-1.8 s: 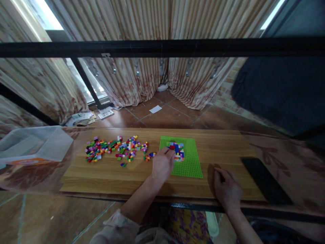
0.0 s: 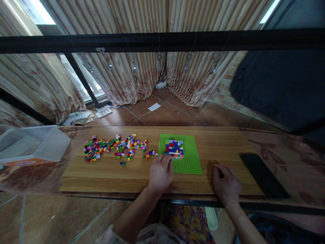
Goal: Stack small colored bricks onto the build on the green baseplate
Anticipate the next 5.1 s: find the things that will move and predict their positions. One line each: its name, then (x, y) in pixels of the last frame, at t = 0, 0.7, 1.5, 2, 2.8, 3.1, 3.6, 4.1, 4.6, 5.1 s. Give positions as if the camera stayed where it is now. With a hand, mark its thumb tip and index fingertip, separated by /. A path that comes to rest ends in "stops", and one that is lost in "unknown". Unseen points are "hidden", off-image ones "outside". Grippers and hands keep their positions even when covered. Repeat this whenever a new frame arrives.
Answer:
small yellow brick: (153, 152) hidden hidden hidden hidden hidden (173, 177) (174, 183) (192, 162) (185, 147)
small blue brick: (150, 152) (150, 152) (150, 152) (150, 152) hidden hidden (168, 179) (169, 188) (145, 169) (135, 168)
left hand: (170, 162)/(173, 160) (173, 150)/(176, 150) (174, 153)/(177, 152) (172, 154)/(175, 150) (153, 155)/(156, 154) (153, 155)/(156, 153) (173, 183)/(171, 181) (175, 194)/(169, 191) (147, 171)/(146, 171) (136, 170)/(137, 168)
right hand: (216, 168)/(214, 166) (216, 168)/(215, 166) (216, 168)/(215, 166) (216, 168)/(214, 166) (216, 169)/(216, 166) (216, 169)/(216, 166) (174, 179)/(173, 174) (172, 187)/(171, 188) (190, 159)/(190, 161) (183, 146)/(184, 148)

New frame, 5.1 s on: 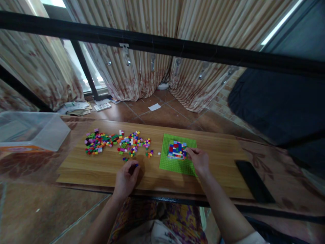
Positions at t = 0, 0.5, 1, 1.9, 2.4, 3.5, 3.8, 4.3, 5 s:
small yellow brick: (186, 149) (185, 149) (186, 149) (180, 147) (178, 146) hidden hidden hidden hidden
small blue brick: (137, 165) (137, 166) (137, 166) (138, 166) (138, 166) (139, 166) (155, 170) (162, 172) (162, 171)
left hand: (139, 167)/(139, 165) (139, 167)/(139, 165) (139, 167)/(139, 165) (140, 168)/(141, 165) (141, 168)/(141, 166) (141, 168)/(143, 165) (155, 172)/(156, 161) (164, 175)/(163, 165) (164, 174)/(162, 169)
right hand: (186, 148)/(186, 150) (185, 146)/(186, 150) (185, 147)/(186, 150) (181, 145)/(182, 147) (179, 145)/(179, 148) (177, 154)/(175, 154) (160, 173)/(158, 168) (164, 173)/(163, 174) (169, 168)/(166, 169)

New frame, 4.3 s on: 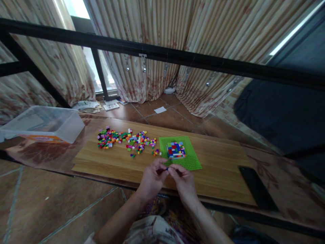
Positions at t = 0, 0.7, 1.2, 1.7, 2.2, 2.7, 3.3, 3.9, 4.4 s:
small blue brick: (167, 168) (168, 167) (169, 167) (173, 167) (184, 150) (183, 150) (182, 150) hidden hidden
left hand: (169, 171)/(168, 163) (170, 170)/(167, 166) (171, 169)/(170, 167) (175, 167)/(173, 168) (155, 164)/(157, 164) (155, 165)/(158, 165) (155, 165)/(158, 166) (148, 164)/(151, 164) (140, 161)/(143, 160)
right hand: (169, 169)/(168, 170) (174, 165)/(171, 166) (170, 173)/(168, 167) (175, 172)/(171, 167) (185, 150)/(184, 149) (184, 149)/(183, 150) (184, 152)/(180, 151) (170, 158)/(165, 157) (163, 156)/(158, 155)

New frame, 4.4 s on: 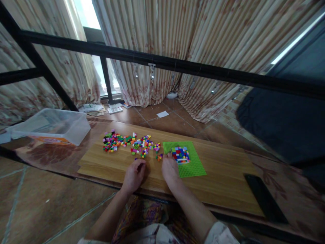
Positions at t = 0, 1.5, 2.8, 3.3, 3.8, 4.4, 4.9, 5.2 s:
small purple brick: hidden hidden hidden hidden (162, 156) (188, 155) (186, 153) (185, 154)
right hand: (168, 161)/(162, 160) (190, 154)/(188, 154) (166, 158)/(161, 159) (162, 156)/(157, 158) (165, 157)/(160, 158) (189, 156)/(188, 156) (187, 155)/(185, 155) (186, 156)/(186, 156)

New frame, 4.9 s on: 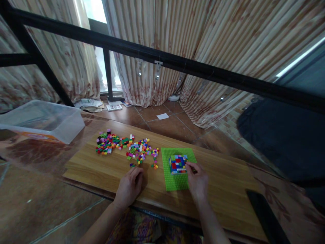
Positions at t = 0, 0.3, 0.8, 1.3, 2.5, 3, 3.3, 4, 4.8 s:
small purple brick: (186, 163) (186, 163) (192, 167) (186, 165) hidden hidden hidden hidden hidden
small orange brick: (156, 166) (156, 166) (156, 166) (156, 166) (156, 167) (151, 172) (145, 174) (192, 167) (192, 165)
right hand: (188, 165)/(185, 165) (186, 165)/(186, 165) (192, 167)/(191, 165) (189, 170)/(184, 166) (156, 169)/(153, 165) (151, 173)/(148, 169) (148, 179)/(144, 174) (194, 169)/(191, 167) (192, 165)/(192, 162)

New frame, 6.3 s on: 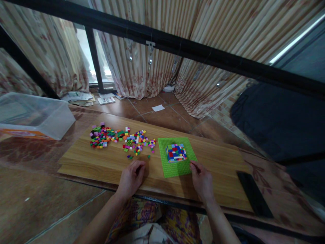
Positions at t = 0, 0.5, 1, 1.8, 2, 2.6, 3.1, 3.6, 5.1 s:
small orange brick: (191, 162) (188, 154) (186, 151) (183, 153) (183, 153) (164, 178) (170, 181) (189, 161) (183, 155)
left hand: (145, 167)/(146, 167) (145, 167)/(147, 168) (144, 167)/(147, 167) (145, 167)/(147, 168) (143, 166)/(145, 167) (165, 179)/(163, 173) (166, 184)/(165, 179) (142, 165)/(143, 164) (141, 167)/(143, 166)
right hand: (192, 165)/(190, 163) (188, 154)/(186, 156) (185, 152)/(185, 150) (184, 153)/(182, 147) (184, 153)/(184, 146) (165, 185)/(164, 176) (170, 185)/(167, 184) (191, 163)/(187, 161) (183, 156)/(181, 154)

